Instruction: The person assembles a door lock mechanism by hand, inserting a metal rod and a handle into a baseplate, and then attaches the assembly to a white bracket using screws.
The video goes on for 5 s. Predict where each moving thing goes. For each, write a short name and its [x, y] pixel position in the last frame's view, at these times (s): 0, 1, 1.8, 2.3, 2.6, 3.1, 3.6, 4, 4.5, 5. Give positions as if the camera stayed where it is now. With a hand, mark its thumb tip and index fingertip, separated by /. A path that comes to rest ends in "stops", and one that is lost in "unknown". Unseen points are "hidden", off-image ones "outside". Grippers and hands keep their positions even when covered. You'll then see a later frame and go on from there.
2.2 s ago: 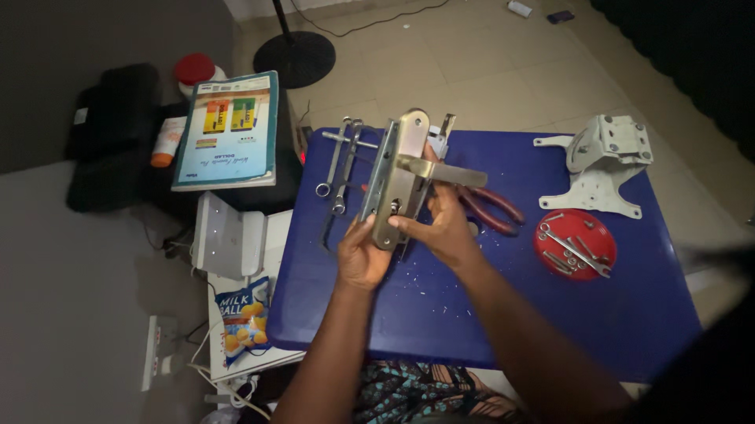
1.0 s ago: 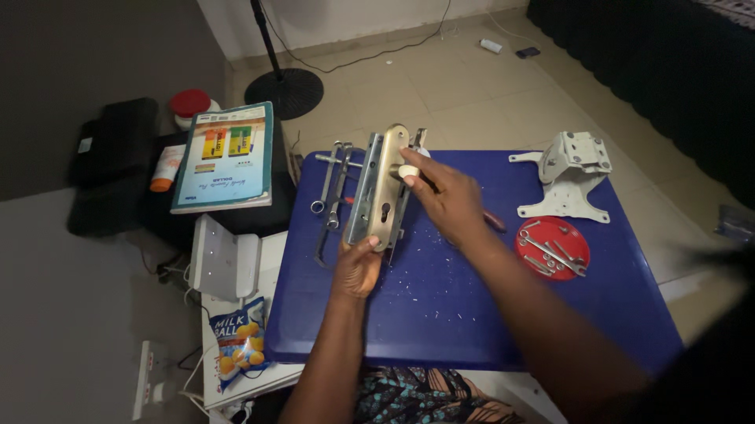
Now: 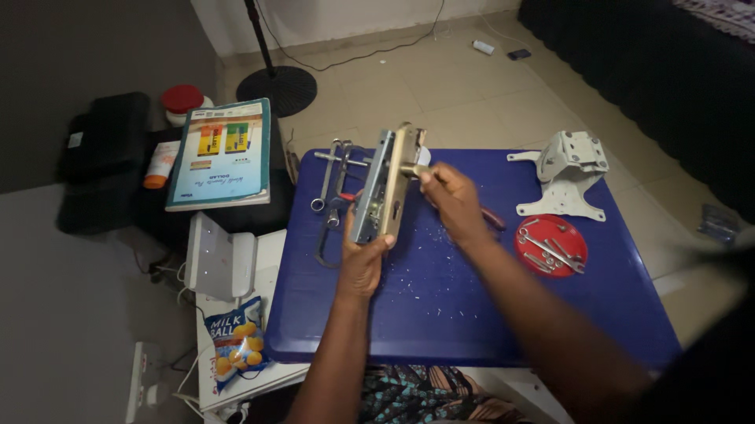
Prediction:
grey metal mortise lock body: [376, 188] [377, 189] [384, 195] [384, 191] [383, 193] [399, 196] [436, 176] [413, 188] [378, 196] [376, 183]
brass door handle with plate and spindle: [400, 181] [401, 182] [369, 178] [366, 183] [370, 187] [378, 188] [420, 179] [395, 203] [365, 218] [391, 195]
bunch of keys with red and blue heads: [348, 197] [353, 196] hidden hidden hidden hidden hidden hidden hidden [358, 212]
left hand: [394, 239]/[368, 195] [388, 242]/[368, 198] [354, 226]/[363, 191] [344, 232]/[357, 199] [347, 237]/[359, 202] [359, 237]/[368, 203] [416, 236]/[401, 195] [420, 241]/[403, 199] [406, 237]/[383, 208] [414, 235]/[377, 197]
right hand: [423, 175]/[424, 189] [414, 174]/[416, 190] [391, 170]/[398, 162] [381, 194]/[389, 193] [393, 201]/[403, 187] [389, 225]/[415, 171] [418, 202]/[447, 152] [405, 229]/[418, 157] [418, 248]/[440, 175] [381, 219]/[394, 188]

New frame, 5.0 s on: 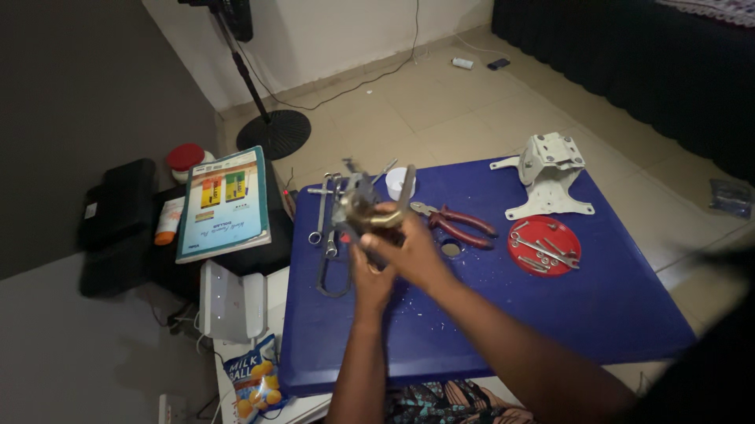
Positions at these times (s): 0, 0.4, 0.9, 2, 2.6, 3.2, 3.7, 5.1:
grey metal mortise lock body: [359, 208] [394, 195] [415, 191] [402, 242] [390, 241] [364, 228] [359, 224] [365, 227]
brass door handle with plate and spindle: [373, 218] [432, 182] [452, 182] [423, 196] [443, 213] [448, 210] [418, 227] [428, 233]
bunch of keys with red and blue heads: [344, 238] [362, 229] [383, 230] [402, 287] [403, 288] [405, 249] [402, 241] [407, 247]
left hand: [402, 253]/[364, 221] [400, 254]/[382, 217] [409, 267]/[412, 249] [394, 261]/[407, 256] [372, 249]/[388, 241] [356, 243]/[365, 236] [358, 242]/[362, 231] [368, 239]/[369, 232]
right hand: [365, 243]/[376, 210] [417, 195]/[415, 182] [422, 210]/[430, 180] [438, 195]/[412, 203] [443, 192]/[429, 207] [448, 205]/[438, 198] [393, 260]/[416, 216] [404, 260]/[417, 227]

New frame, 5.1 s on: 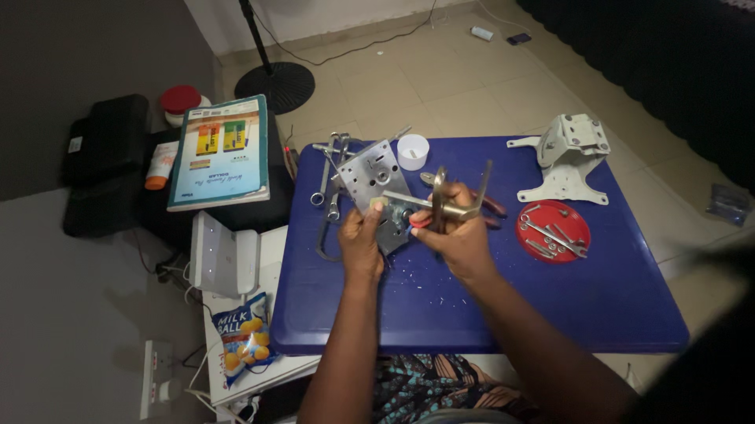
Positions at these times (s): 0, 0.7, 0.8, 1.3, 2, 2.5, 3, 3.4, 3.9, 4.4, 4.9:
grey metal mortise lock body: [376, 194] [358, 190] [358, 193] [361, 195] [363, 190] [374, 189] [357, 198] [354, 198] [352, 197] [351, 198] [347, 200]
brass door handle with plate and spindle: [444, 206] [459, 206] [455, 213] [422, 197] [408, 184] [399, 181] [376, 175] [372, 175] [371, 176] [370, 178] [367, 180]
bunch of keys with red and blue heads: [420, 219] [445, 224] [440, 230] [429, 269] stops
left hand: [378, 208]/[379, 200] [355, 200]/[357, 194] [355, 201]/[356, 197] [361, 204]/[360, 196] [371, 206]/[365, 199] [383, 209]/[379, 196] [363, 200]/[365, 189] [367, 201]/[362, 189] [375, 204]/[359, 190] [374, 206]/[360, 190] [367, 206]/[353, 191]
right hand: [416, 232]/[433, 199] [445, 238]/[449, 202] [442, 243]/[446, 209] [397, 228]/[416, 189] [385, 212]/[407, 177] [375, 215]/[406, 150] [394, 232]/[396, 172] [392, 230]/[397, 178] [389, 230]/[395, 178] [391, 233]/[402, 176] [433, 290]/[426, 265]

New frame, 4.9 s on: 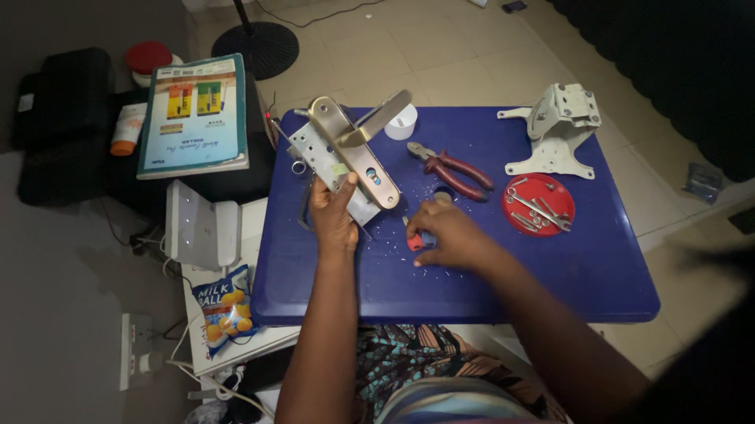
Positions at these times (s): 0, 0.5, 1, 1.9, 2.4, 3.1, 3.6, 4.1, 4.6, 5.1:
grey metal mortise lock body: [333, 171] [334, 171] [336, 169] [336, 168] [341, 167] [341, 170] [347, 166] [345, 169] [355, 168] [353, 168]
brass door handle with plate and spindle: [354, 150] [356, 149] [358, 151] [363, 153] [371, 156] [369, 155] [378, 157] [374, 154] [380, 158] [380, 157]
bunch of keys with red and blue heads: [415, 240] [446, 201] [412, 194] [409, 193] [411, 194] [397, 189] [394, 190] [395, 187] [401, 194] [400, 193]
left hand: [354, 177]/[339, 161] [357, 176]/[343, 162] [362, 180]/[344, 161] [364, 181]/[347, 167] [370, 186]/[350, 168] [364, 182]/[351, 170] [370, 185]/[356, 171] [366, 180]/[356, 170] [371, 182]/[364, 176] [368, 174]/[357, 191]
right hand: [421, 266]/[414, 240] [465, 190]/[465, 191] [414, 198]/[429, 186] [411, 191]/[428, 182] [414, 190]/[430, 182] [400, 199]/[401, 193] [390, 204]/[400, 193] [424, 162]/[448, 136] [383, 157]/[412, 152] [384, 144]/[398, 153]

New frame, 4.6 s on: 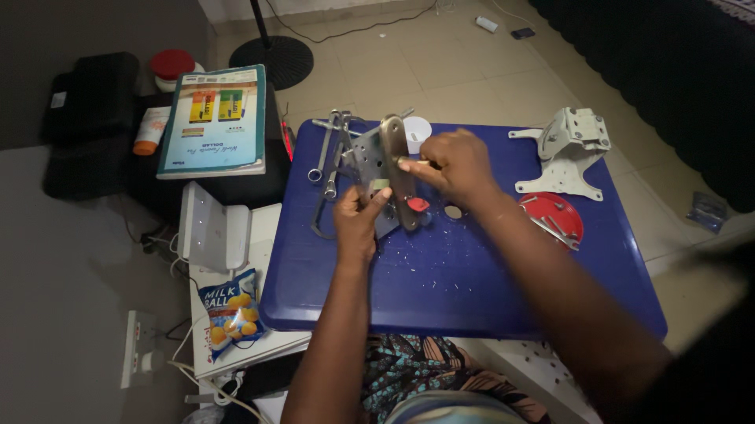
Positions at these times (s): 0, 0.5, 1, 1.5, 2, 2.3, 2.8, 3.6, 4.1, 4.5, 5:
left hand: [388, 193]/[381, 187] [385, 185]/[373, 200] [387, 194]/[378, 184] [387, 191]/[382, 180] [392, 194]/[385, 183] [387, 192]/[378, 181] [386, 195]/[380, 184] [387, 195]/[379, 188] [389, 195]/[380, 184] [385, 195]/[378, 184] [380, 193]/[372, 181]
right hand: [402, 168]/[430, 166] [404, 156]/[416, 166] [413, 191]/[442, 173] [409, 178]/[423, 187] [415, 188]/[443, 171] [407, 173]/[417, 181] [425, 199]/[429, 154] [412, 196]/[431, 197] [411, 193]/[439, 187] [423, 189]/[447, 144] [401, 213]/[415, 197]

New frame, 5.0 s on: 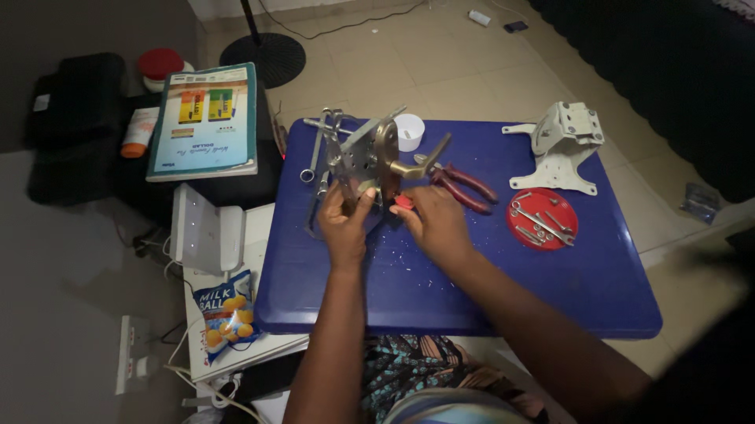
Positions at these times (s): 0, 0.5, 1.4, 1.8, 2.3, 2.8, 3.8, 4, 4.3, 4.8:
grey metal mortise lock body: [359, 174] [358, 174] [356, 186] [357, 187] [350, 187] [349, 191] [352, 190] [353, 190] [351, 191] [360, 196]
brass door handle with plate and spindle: [389, 168] [388, 168] [379, 167] [378, 166] [372, 167] [372, 169] [373, 167] [375, 168] [373, 168] [385, 181]
left hand: [371, 192]/[362, 180] [372, 191]/[364, 179] [345, 193]/[339, 167] [344, 193]/[353, 175] [333, 192]/[351, 179] [326, 192]/[344, 172] [329, 192]/[346, 177] [332, 189]/[350, 176] [327, 189]/[349, 174] [336, 191]/[360, 176]
right hand: [392, 212]/[406, 195] [397, 207]/[402, 213] [397, 198]/[405, 197] [395, 199]/[405, 194] [390, 201]/[403, 195] [406, 207]/[418, 191] [397, 199]/[406, 196] [399, 203]/[406, 194] [393, 207]/[411, 200] [400, 194]/[424, 173]

